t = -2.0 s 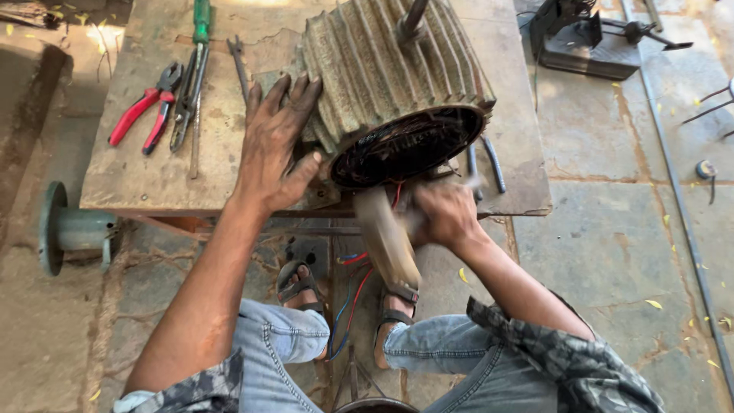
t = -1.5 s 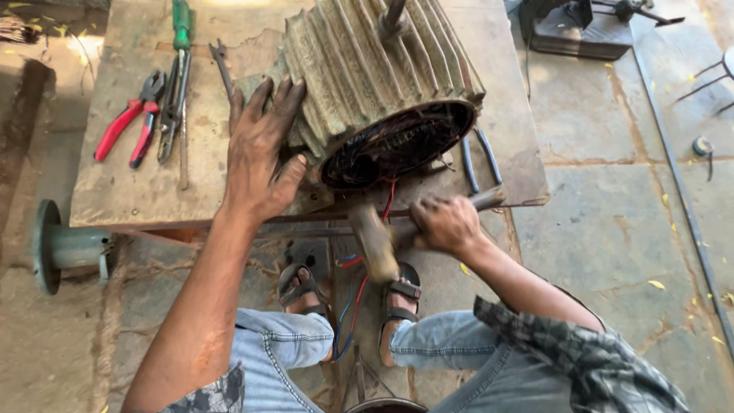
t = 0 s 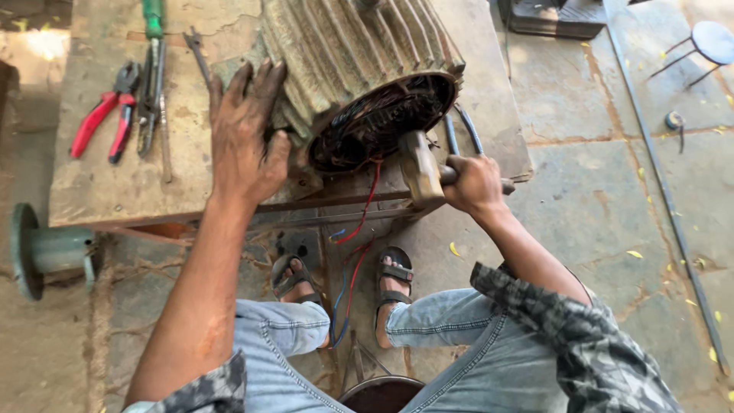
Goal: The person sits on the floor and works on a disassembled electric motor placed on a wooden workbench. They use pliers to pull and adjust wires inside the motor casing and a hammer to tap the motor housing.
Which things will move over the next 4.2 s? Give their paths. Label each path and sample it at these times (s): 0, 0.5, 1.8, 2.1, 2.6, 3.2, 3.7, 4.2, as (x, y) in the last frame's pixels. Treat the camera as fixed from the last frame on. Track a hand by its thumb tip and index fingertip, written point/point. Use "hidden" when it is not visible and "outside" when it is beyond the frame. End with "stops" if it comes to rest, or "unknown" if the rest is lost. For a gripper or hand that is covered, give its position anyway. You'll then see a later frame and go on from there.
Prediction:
hammer with metal handle: (445, 174) (478, 172) (497, 127) stops
blue-handled cutters: (460, 124) (460, 124) (470, 129) (519, 118) (484, 155) (484, 157) (476, 159) (471, 163)
bundle of red, blue and yellow lead wires: (358, 233) (358, 233) (359, 249) (360, 275) (362, 217) (373, 216) (373, 218) (400, 239)
left hand: (289, 135)/(280, 66) (287, 151)/(266, 99) (365, 199)/(365, 206) (368, 174)/(364, 153) (359, 155)/(354, 153) (366, 152)/(354, 154) (363, 164)/(351, 167) (405, 184)/(388, 212)
right hand: (448, 184)/(455, 181) (480, 163)/(489, 163) (478, 135)/(475, 142) (498, 161)/(504, 152) (452, 194)/(460, 180) (448, 201)/(454, 189) (446, 207)/(449, 194) (444, 206)/(448, 194)

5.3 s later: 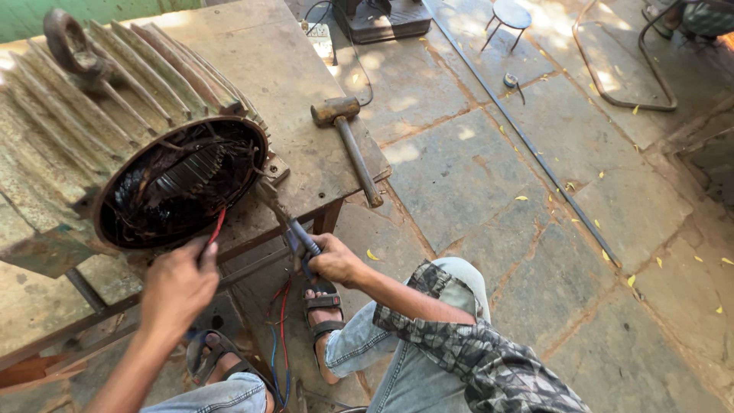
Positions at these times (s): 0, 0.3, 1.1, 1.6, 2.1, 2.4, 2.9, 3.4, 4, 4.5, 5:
blue-handled cutters: (289, 226) (267, 235) (320, 150) (305, 138) (287, 232) (269, 243) (246, 255) (245, 254) (249, 240) (243, 234) (249, 234)
bundle of red, blue and yellow lead wires: (206, 255) (212, 287) (203, 267) (206, 262) (203, 265) (198, 266) (209, 289) (198, 300) (208, 295) (200, 288) (198, 296)
left hand: (213, 244)/(211, 249) (208, 243)/(204, 237) (208, 248)/(206, 244) (211, 245)/(211, 244) (206, 247)/(206, 244) (203, 244)/(202, 239) (203, 235)/(202, 233) (185, 235)/(183, 235) (205, 241)/(202, 238) (198, 239)/(194, 235) (194, 241)/(193, 238)
right hand: (308, 268)/(299, 266) (294, 280)/(285, 279) (304, 158)/(298, 137) (299, 162)/(286, 150) (286, 272)/(274, 261) (289, 284)/(267, 278) (274, 294)/(243, 278) (275, 296)/(239, 269) (276, 278)/(248, 251) (259, 262)/(230, 250) (272, 265)/(263, 249)

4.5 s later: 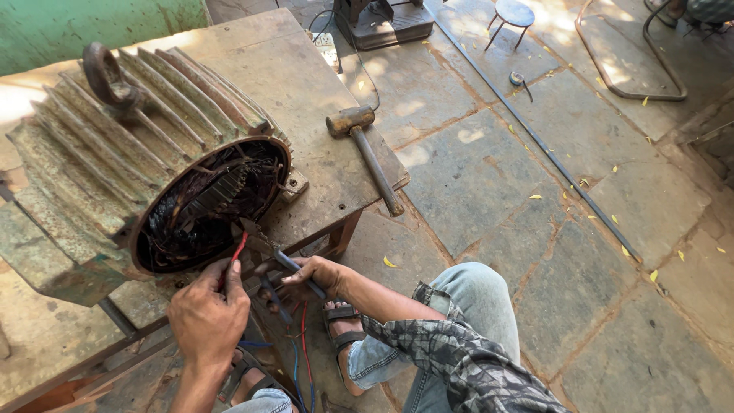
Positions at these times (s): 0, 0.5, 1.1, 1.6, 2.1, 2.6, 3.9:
bundle of red, blue and yellow lead wires: (239, 315) (236, 323) (241, 311) (235, 323) (232, 342) (249, 333) (248, 316)
left hand: (235, 265)/(230, 261) (230, 267)/(227, 264) (237, 270)/(232, 265) (232, 268)/(231, 262) (210, 280)/(213, 280) (224, 282)/(228, 281) (243, 272)/(237, 268)
right hand: (289, 283)/(258, 272) (296, 283)/(285, 266) (283, 287)/(268, 285) (286, 287)/(285, 272) (295, 308)/(265, 288) (301, 292)/(264, 268) (291, 279)/(310, 267)

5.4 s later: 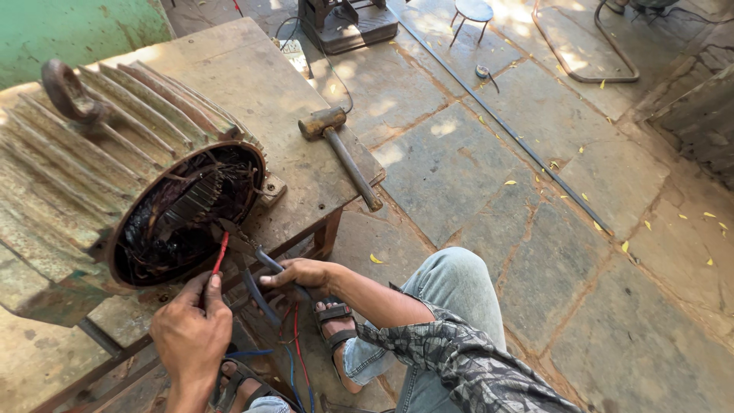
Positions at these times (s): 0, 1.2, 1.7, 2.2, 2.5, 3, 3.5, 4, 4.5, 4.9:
blue-handled cutters: (253, 259) (318, 215) (347, 187) (327, 199) (300, 188) (303, 206) (289, 194) (280, 199) (244, 211) (244, 211)
bundle of red, blue and yellow lead wires: (224, 333) (282, 334) (291, 354) (291, 341) (288, 332) (257, 358) stops
thin copper wire strand: hidden hidden hidden hidden hidden hidden hidden (197, 279) (213, 272) (198, 276)
left hand: (214, 279)/(210, 274) (281, 315)/(280, 314) (292, 335)/(288, 336) (289, 338)/(274, 341) (293, 343)/(282, 339) (228, 329)/(214, 328) (118, 292)/(166, 276) (219, 289)/(226, 298) (228, 287)/(224, 284) (205, 287)/(214, 297)
right hand: (263, 281)/(254, 288) (324, 240)/(323, 225) (350, 208)/(357, 206) (336, 216)/(342, 199) (322, 217)/(328, 202) (307, 201)/(310, 193) (314, 206)/(320, 189) (305, 209)/(312, 185) (229, 186)/(242, 183) (243, 190)/(248, 185)

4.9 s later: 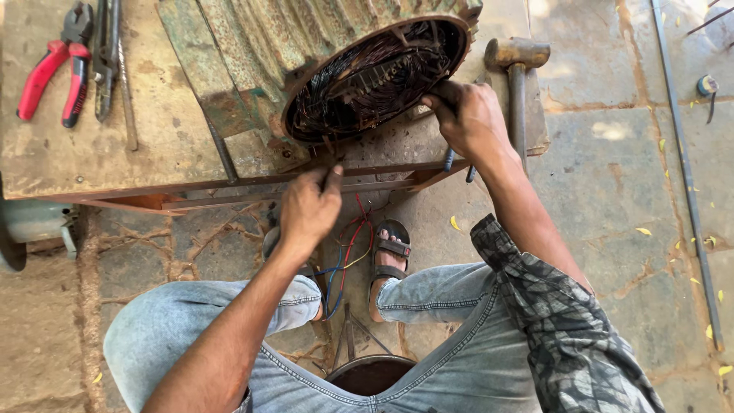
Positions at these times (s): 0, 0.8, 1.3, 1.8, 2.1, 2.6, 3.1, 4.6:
thin copper wire strand: (333, 157) (385, 256) (367, 226) (369, 215) (369, 214) hidden hidden hidden
left hand: (336, 171)/(334, 184) (384, 271)/(390, 262) (369, 219)/(371, 222) (373, 218)/(374, 220) (375, 214)/(375, 216) (376, 217)/(372, 212) (345, 231)/(339, 216) (314, 148)/(307, 144)
right hand: (424, 97)/(428, 94) (447, 183)/(445, 182) (407, 133)/(411, 142) (410, 123)/(414, 128) (403, 127)/(401, 139) (375, 123)/(380, 132) (382, 128)/(387, 127) (403, 210)/(405, 200)

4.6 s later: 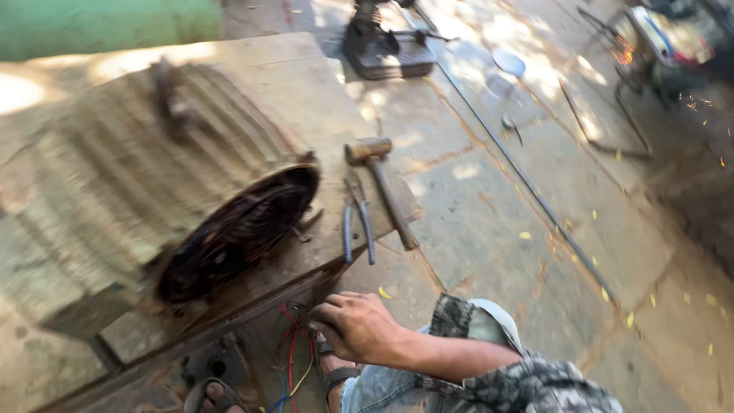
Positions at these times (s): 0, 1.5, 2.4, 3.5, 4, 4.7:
red-handled pliers: hidden (293, 349) (335, 384) (295, 284) (314, 330) (300, 312)
left hand: (218, 279)/(209, 276) (56, 341)/(11, 315) (97, 274)/(89, 247) (110, 271)/(98, 248) (104, 266)/(94, 241) (110, 276)/(99, 248)
right hand: (316, 326)/(316, 314) (328, 381)/(288, 358) (374, 401)/(345, 368) (313, 314)/(314, 306) (337, 353)/(303, 326) (315, 339)/(296, 327)

